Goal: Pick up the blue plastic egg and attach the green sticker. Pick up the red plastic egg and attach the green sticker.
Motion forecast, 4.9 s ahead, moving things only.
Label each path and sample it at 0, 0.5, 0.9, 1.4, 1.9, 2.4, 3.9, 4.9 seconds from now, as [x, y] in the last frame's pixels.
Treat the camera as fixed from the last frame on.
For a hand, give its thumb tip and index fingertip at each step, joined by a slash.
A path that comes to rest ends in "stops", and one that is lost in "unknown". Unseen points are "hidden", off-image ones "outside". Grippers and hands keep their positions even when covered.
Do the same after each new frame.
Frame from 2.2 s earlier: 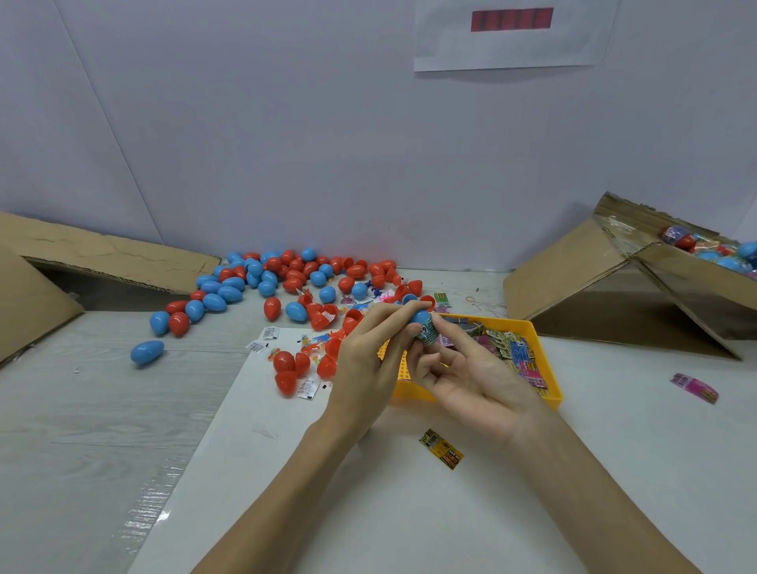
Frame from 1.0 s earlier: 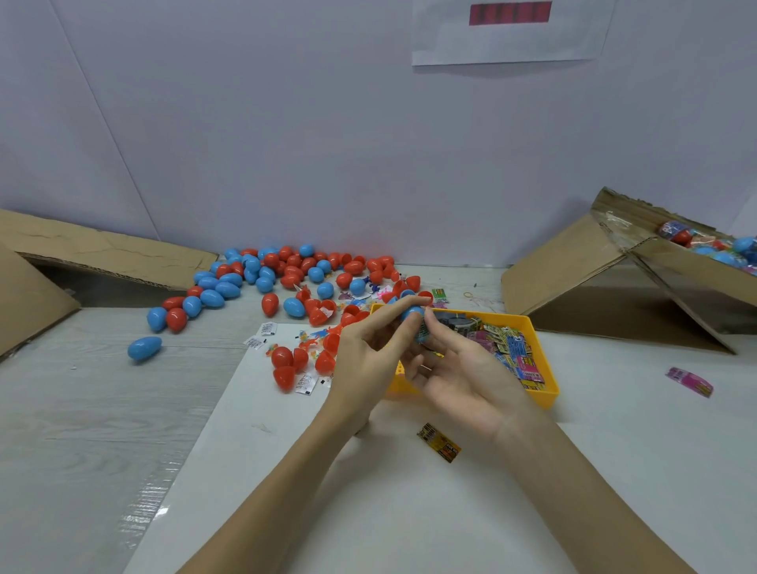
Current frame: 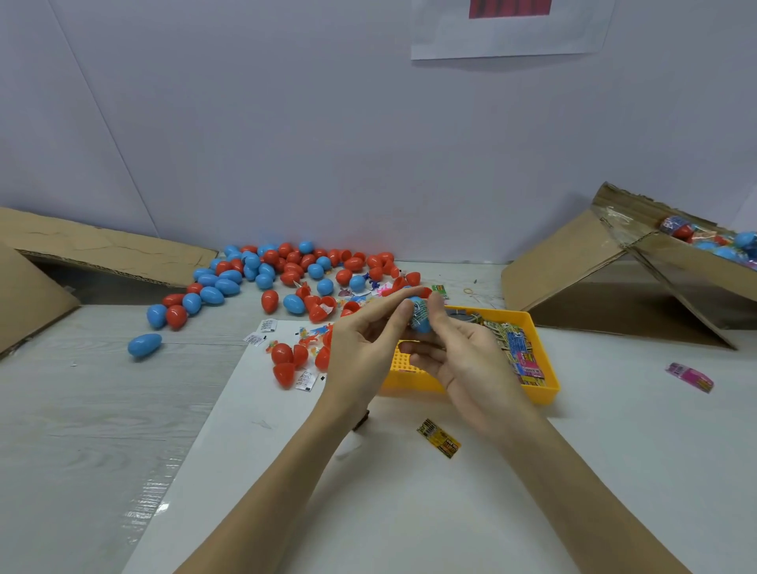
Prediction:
red plastic egg: [270, 301] [270, 301] [270, 301] [270, 301] [270, 301] [270, 301] hidden [423, 315]
left hand: [408, 304]/[418, 285] [411, 305]/[411, 281] [406, 307]/[409, 284] [405, 308]/[400, 283] [409, 309]/[409, 286] [408, 326]/[414, 292] [271, 305]/[277, 303] [425, 326]/[423, 299]
right hand: [429, 297]/[402, 316] [412, 321]/[418, 280] [424, 308]/[419, 294] [426, 306]/[419, 281] [426, 312]/[426, 287] [427, 324]/[431, 302] [454, 306]/[436, 305] [427, 318]/[419, 323]

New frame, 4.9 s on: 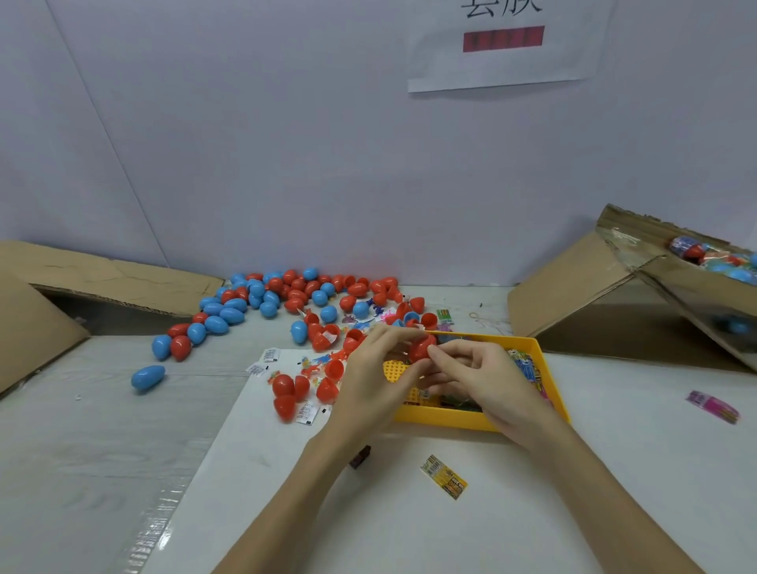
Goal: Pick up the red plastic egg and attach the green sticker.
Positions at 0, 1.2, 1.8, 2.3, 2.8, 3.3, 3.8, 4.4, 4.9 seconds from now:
red plastic egg: [421, 349] [425, 352] [405, 346] [405, 350] [408, 352] [406, 358] [401, 360] [397, 349] [397, 350]
green sticker sleeve: hidden hidden hidden [432, 392] [443, 394] [441, 363] [435, 354] stops
left hand: [426, 356]/[425, 329] [432, 362]/[426, 334] [400, 339]/[406, 340] [400, 340]/[410, 331] [405, 343]/[413, 333] [429, 371]/[425, 341] [427, 361]/[422, 353] [422, 351]/[418, 341] [420, 354]/[418, 341]
right hand: [429, 348]/[421, 352] [437, 328]/[432, 356] [467, 326]/[450, 328] [438, 390]/[439, 378] [443, 383]/[443, 382] [447, 345]/[447, 348] [443, 337]/[440, 334] [444, 346]/[438, 348] [461, 353]/[437, 348]

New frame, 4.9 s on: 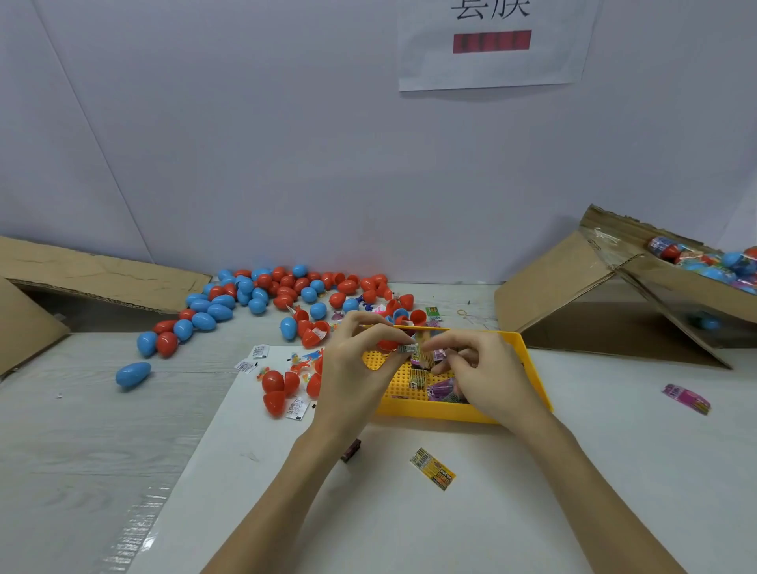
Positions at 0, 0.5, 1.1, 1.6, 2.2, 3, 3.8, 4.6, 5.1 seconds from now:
red plastic egg: [388, 343] [399, 341] [390, 352] [393, 351] [408, 342] [405, 342] [408, 341] [412, 330] [414, 326]
green sticker sleeve: [420, 352] [421, 348] [415, 351] [415, 345] [437, 346] [424, 347] [422, 333] stops
left hand: [409, 349]/[407, 337] [416, 354]/[418, 334] [406, 356]/[408, 350] [418, 352]/[413, 345] [411, 345]/[409, 320] [410, 339]/[408, 327] [408, 342]/[410, 328] [416, 349]/[407, 313] [417, 341]/[412, 298]
right hand: [450, 348]/[427, 343] [430, 343]/[424, 332] [421, 351]/[419, 321] [425, 348]/[422, 343] [446, 330]/[441, 340] [430, 334]/[425, 342] [427, 339]/[427, 321] [432, 330]/[426, 319] [427, 326]/[412, 324]

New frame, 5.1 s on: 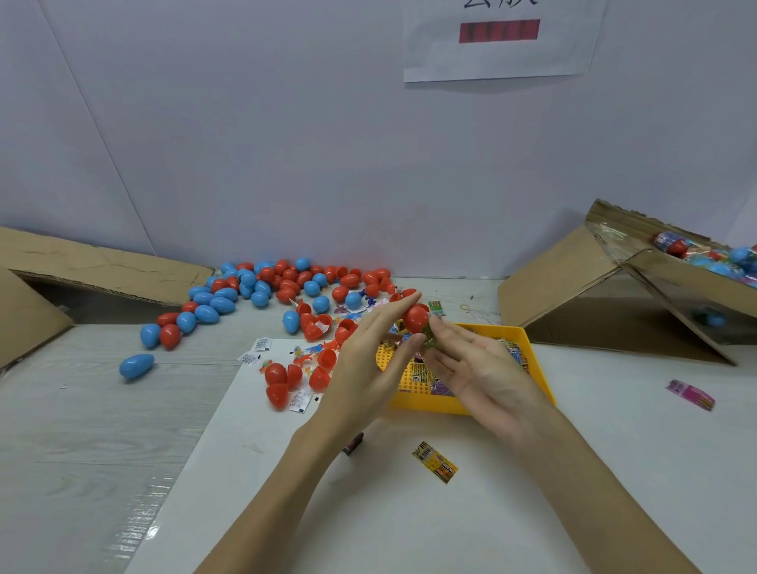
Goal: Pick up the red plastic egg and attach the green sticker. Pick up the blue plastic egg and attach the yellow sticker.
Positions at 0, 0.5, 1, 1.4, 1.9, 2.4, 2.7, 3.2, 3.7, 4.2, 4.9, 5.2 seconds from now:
red plastic egg: [418, 320] [419, 327] [415, 329] [409, 339] [415, 342] [688, 241] hidden hidden hidden hidden hidden hidden
green sticker sleeve: [428, 331] [422, 336] [408, 339] hidden hidden hidden hidden hidden hidden hidden hidden hidden
blue plastic egg: [136, 366] [136, 366] [136, 366] [136, 366] [136, 366] [136, 366] [136, 366] [136, 366] [275, 318] [431, 343] [424, 342] [414, 335]
left hand: [420, 335]/[416, 292] [403, 327]/[419, 302] [421, 339]/[425, 309] [416, 353]/[419, 322] [417, 363]/[421, 330] [397, 353]/[379, 326] [391, 351]/[377, 329] [225, 328]/[194, 323] [283, 320]/[276, 301] [428, 358]/[425, 324] [417, 337]/[423, 329] [416, 341]/[420, 318]
right hand: [431, 319]/[416, 317] [422, 320]/[406, 327] [430, 319]/[410, 323] [410, 336]/[414, 329] [407, 344]/[409, 332] [562, 239]/[546, 243] [443, 330]/[427, 330] [445, 334]/[428, 334] [442, 335]/[425, 337] [429, 338]/[427, 329] [435, 329]/[426, 329] [436, 334]/[428, 327]

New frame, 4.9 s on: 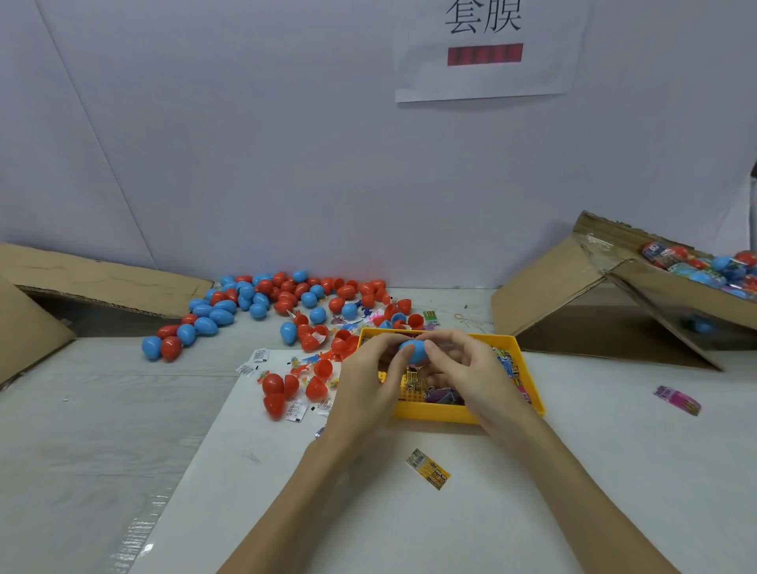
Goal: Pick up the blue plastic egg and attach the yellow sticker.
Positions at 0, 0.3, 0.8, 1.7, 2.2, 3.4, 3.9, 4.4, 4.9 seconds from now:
blue plastic egg: [414, 352] [404, 345] [392, 338] [394, 342] [406, 347] stops
yellow sticker sleeve: hidden hidden [417, 379] [417, 360] [429, 348] [418, 338] stops
left hand: [409, 346]/[414, 338] [408, 351]/[412, 328] [382, 331]/[394, 336] [385, 333]/[397, 333] [397, 337]/[407, 338] [405, 345]/[407, 332] stops
right hand: [426, 338]/[418, 338] [428, 344]/[421, 337] [421, 362]/[421, 360] [422, 347]/[420, 349] [437, 329]/[439, 341] [417, 343]/[420, 330] [418, 338]/[419, 320] stops

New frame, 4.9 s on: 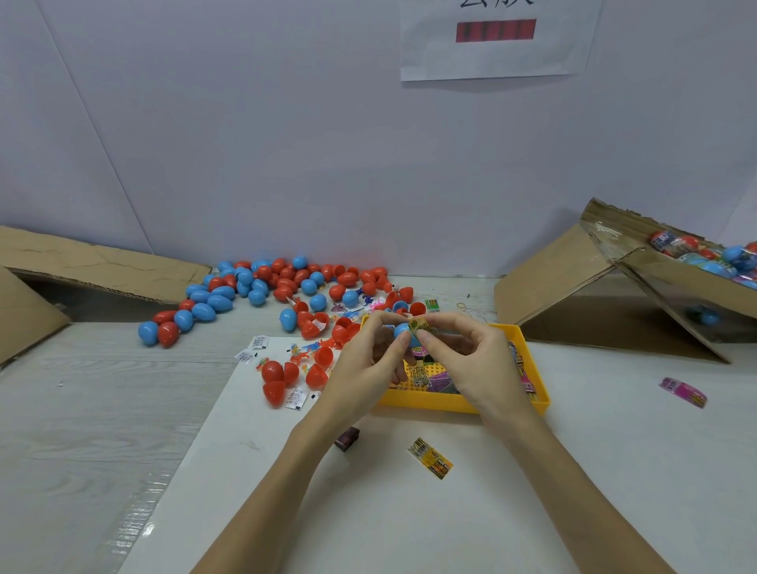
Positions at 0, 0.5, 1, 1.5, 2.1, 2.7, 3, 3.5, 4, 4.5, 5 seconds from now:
blue plastic egg: [406, 334] [409, 326] [411, 320] [416, 328] [411, 328] [411, 326] [411, 328] [420, 335] [591, 208] hidden hidden
yellow sticker sleeve: [418, 327] [422, 322] [419, 335] [418, 338] [414, 338] [415, 330] [415, 328] [420, 337] [595, 205] hidden hidden
left hand: [408, 332]/[410, 323] [416, 344]/[406, 307] [413, 334]/[412, 293] [399, 328]/[412, 305] [404, 330]/[412, 301] [404, 332]/[413, 303] [406, 328]/[406, 306] [418, 357]/[421, 306] [413, 352]/[414, 325] [411, 355]/[411, 335] [305, 301]/[308, 289]
right hand: [419, 330]/[421, 312] [428, 325]/[424, 311] [424, 318]/[407, 316] [421, 320]/[403, 321] [417, 328]/[411, 317] [425, 326]/[414, 329] [420, 338]/[419, 313] [416, 341]/[420, 319] [599, 207]/[565, 214] [447, 315]/[427, 315] [439, 315]/[417, 323]

